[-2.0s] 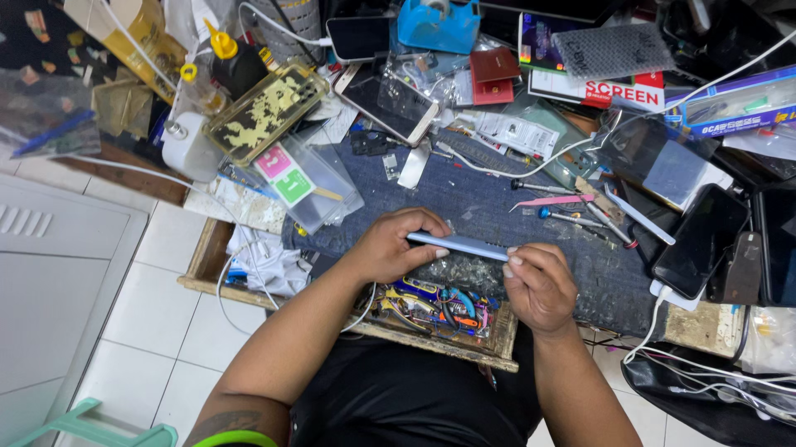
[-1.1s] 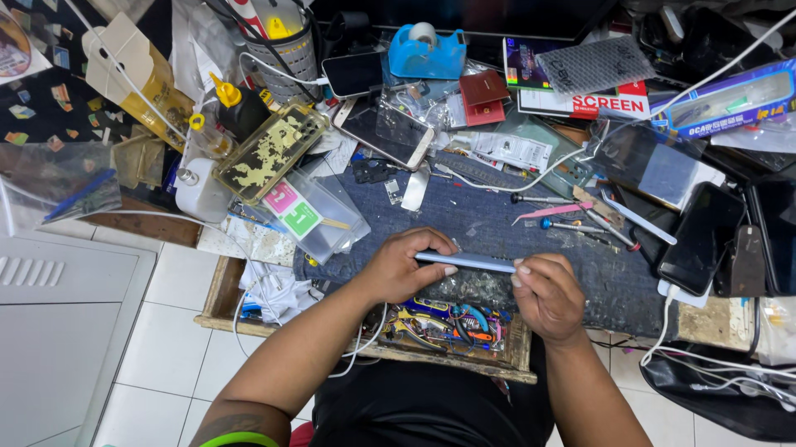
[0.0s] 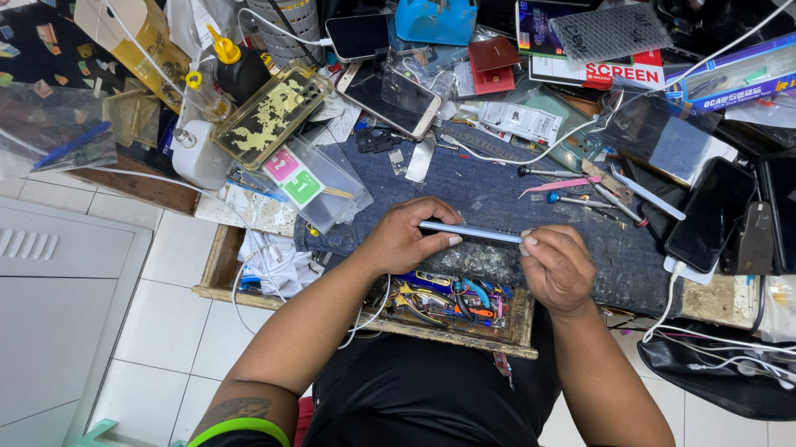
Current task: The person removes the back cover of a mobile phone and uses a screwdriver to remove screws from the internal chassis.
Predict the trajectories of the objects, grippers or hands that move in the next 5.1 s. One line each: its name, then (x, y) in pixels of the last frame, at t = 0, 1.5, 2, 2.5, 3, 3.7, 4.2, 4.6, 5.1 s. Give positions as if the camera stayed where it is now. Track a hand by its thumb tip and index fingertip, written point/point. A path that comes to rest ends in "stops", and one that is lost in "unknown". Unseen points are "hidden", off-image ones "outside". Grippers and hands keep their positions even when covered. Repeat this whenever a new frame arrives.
light blue smartphone: (473, 231) (473, 224) (484, 222) (490, 225) (485, 216) (525, 212) (498, 209) stops
left hand: (456, 242)/(453, 225) (456, 232)/(449, 219) (457, 230)/(453, 218) (460, 233)/(458, 218) (452, 229)/(448, 217) (506, 250)/(491, 235) (468, 200)/(463, 167) (470, 202)/(467, 177) (464, 190)/(470, 176)
right hand: (516, 241)/(525, 241) (530, 234)/(522, 224) (542, 227)/(535, 217) (698, 325)/(697, 316) outside (497, 246)/(528, 192) (473, 256)/(538, 189) (475, 254)/(543, 189) (476, 253)/(544, 192)

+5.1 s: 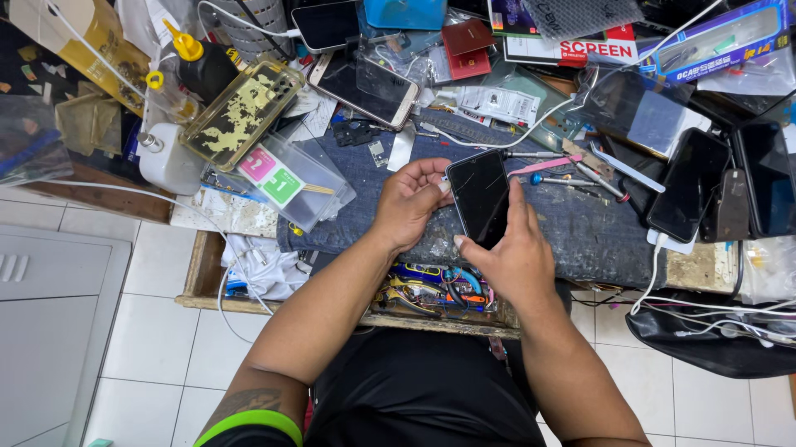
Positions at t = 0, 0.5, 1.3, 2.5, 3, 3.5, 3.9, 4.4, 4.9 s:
light blue smartphone: (480, 200) (489, 196) (522, 203) (475, 154) (462, 151) (464, 153) (472, 156) (479, 162) (483, 167)
small SIM card tray: (444, 186) (447, 178) (446, 149) hidden hidden hidden hidden hidden hidden
left hand: (444, 181)/(449, 167) (439, 183)/(454, 166) (438, 146)/(432, 136) (472, 161)/(475, 147) (466, 165)/(449, 144) (474, 172)/(453, 145) (480, 185)/(459, 145) (484, 191)/(462, 146) (489, 201)/(467, 147)
right hand: (461, 245)/(523, 179) (466, 238)/(531, 177) (495, 244)/(562, 185) (525, 190)/(554, 128) (457, 224)/(464, 188) (458, 226)/(468, 191) (461, 232)/(476, 201) (461, 232)/(473, 198) (467, 235)/(475, 205)

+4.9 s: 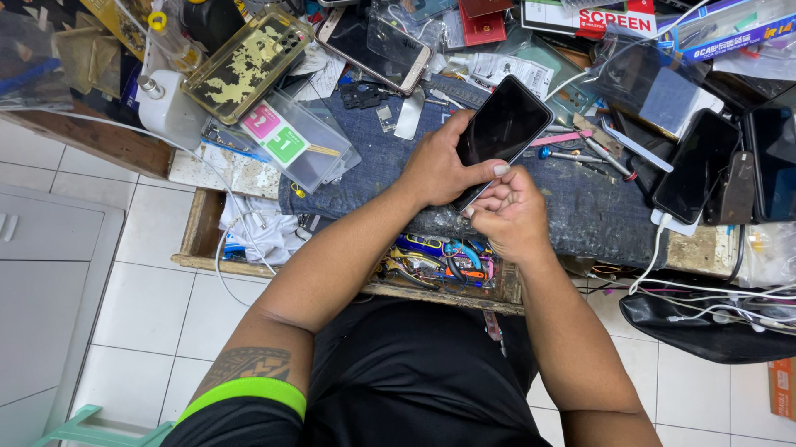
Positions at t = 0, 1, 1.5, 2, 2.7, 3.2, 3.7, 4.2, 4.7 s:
light blue smartphone: (499, 138) (486, 128) (487, 129) (489, 131) (487, 127) (478, 122) (461, 134) (467, 125) (474, 133)
left hand: (504, 172)/(483, 116) (489, 140)/(479, 118) (491, 144)/(475, 116) (494, 148)/(480, 116) (496, 145)/(475, 114) (475, 120)/(472, 124) (437, 114)/(488, 157) (467, 123)/(461, 117) (479, 144)/(464, 126)
right hand: (477, 208)/(486, 178) (471, 200)/(482, 159) (472, 203)/(484, 163) (472, 204)/(484, 162) (473, 197)/(488, 164) (477, 201)/(478, 177) (438, 218)/(450, 198) (461, 202)/(471, 179) (460, 207)/(479, 191)

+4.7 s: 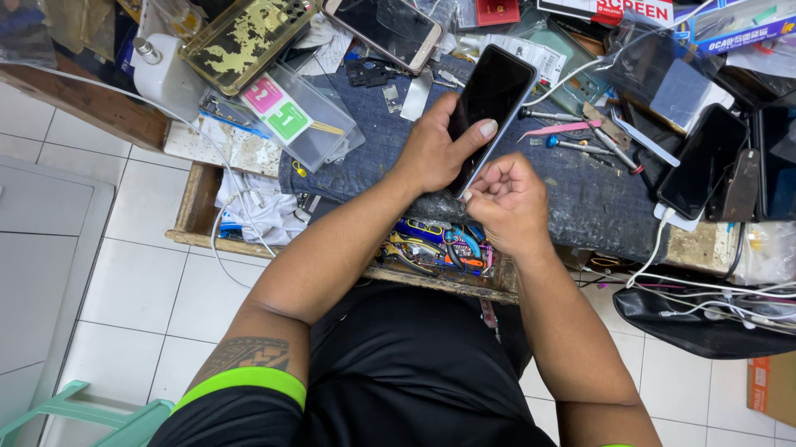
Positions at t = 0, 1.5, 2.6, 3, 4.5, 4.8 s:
left hand: (493, 128)/(477, 109) (492, 127)/(475, 110) (473, 110)/(470, 117) (481, 121)/(475, 115) (489, 128)/(474, 114) (488, 132)/(475, 117)
right hand: (469, 193)/(489, 178) (470, 195)/(488, 161) (457, 196)/(463, 164) (460, 195)/(466, 173) (499, 143)/(507, 122) (521, 97)/(532, 72)

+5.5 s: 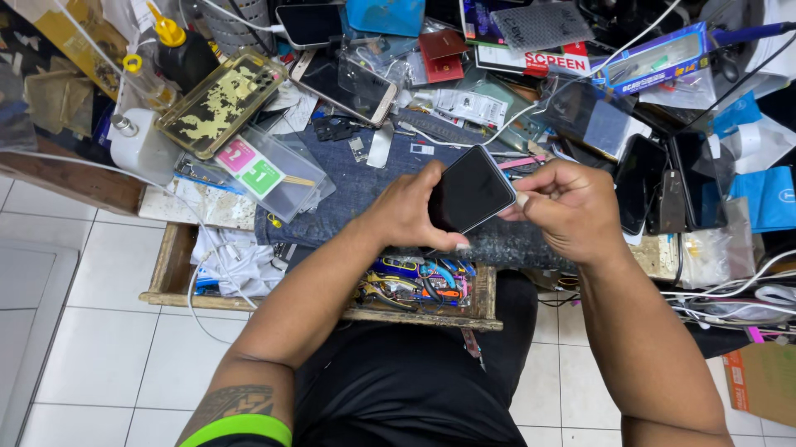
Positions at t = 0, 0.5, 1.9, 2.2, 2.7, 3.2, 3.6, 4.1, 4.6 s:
light blue smartphone: (470, 192) (471, 199) (466, 226) (466, 229) (458, 224) (432, 202) (437, 194) (444, 194) (445, 204)
left hand: (459, 247)/(442, 185) (452, 236)/(451, 178) (436, 233)/(458, 208) (435, 233)/(456, 212) (441, 229)/(450, 204) (411, 219)/(408, 216) (415, 217)/(407, 218) (437, 213)/(436, 186) (437, 210)/(445, 184)
right hand: (522, 195)/(517, 189) (513, 212)/(518, 198) (501, 247)/(503, 241) (498, 246)/(498, 236) (470, 226)/(482, 210) (511, 209)/(505, 196) (506, 236)/(492, 221) (484, 226)/(486, 201) (465, 225)/(466, 215)

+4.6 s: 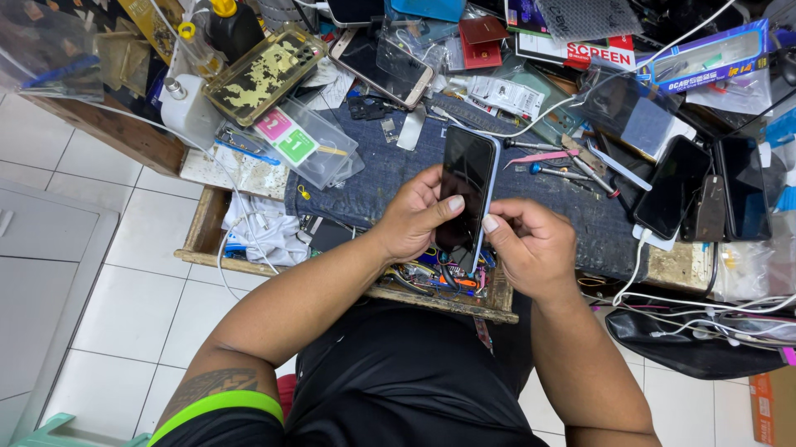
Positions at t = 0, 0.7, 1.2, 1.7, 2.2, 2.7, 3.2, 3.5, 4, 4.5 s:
light blue smartphone: (468, 196) (452, 198) (454, 197) (467, 183) (478, 162) (479, 176) (497, 215) (491, 215) (486, 219) (494, 217)
left hand: (459, 202)/(469, 177) (462, 206)/(462, 168) (459, 206)/(466, 172) (471, 230)/(474, 154) (478, 202)/(477, 101) (480, 218)/(491, 137) (487, 245)/(525, 154) (477, 243)/(507, 160) (468, 253)/(509, 213) (468, 253)/(511, 186)
right hand: (487, 218)/(488, 209) (466, 225)/(483, 174) (460, 225)/(485, 178) (487, 212)/(511, 162) (502, 187)/(508, 157) (508, 198)/(517, 196) (523, 226)/(523, 178) (518, 235)/(524, 210) (518, 267)/(523, 257) (509, 222)/(512, 196)

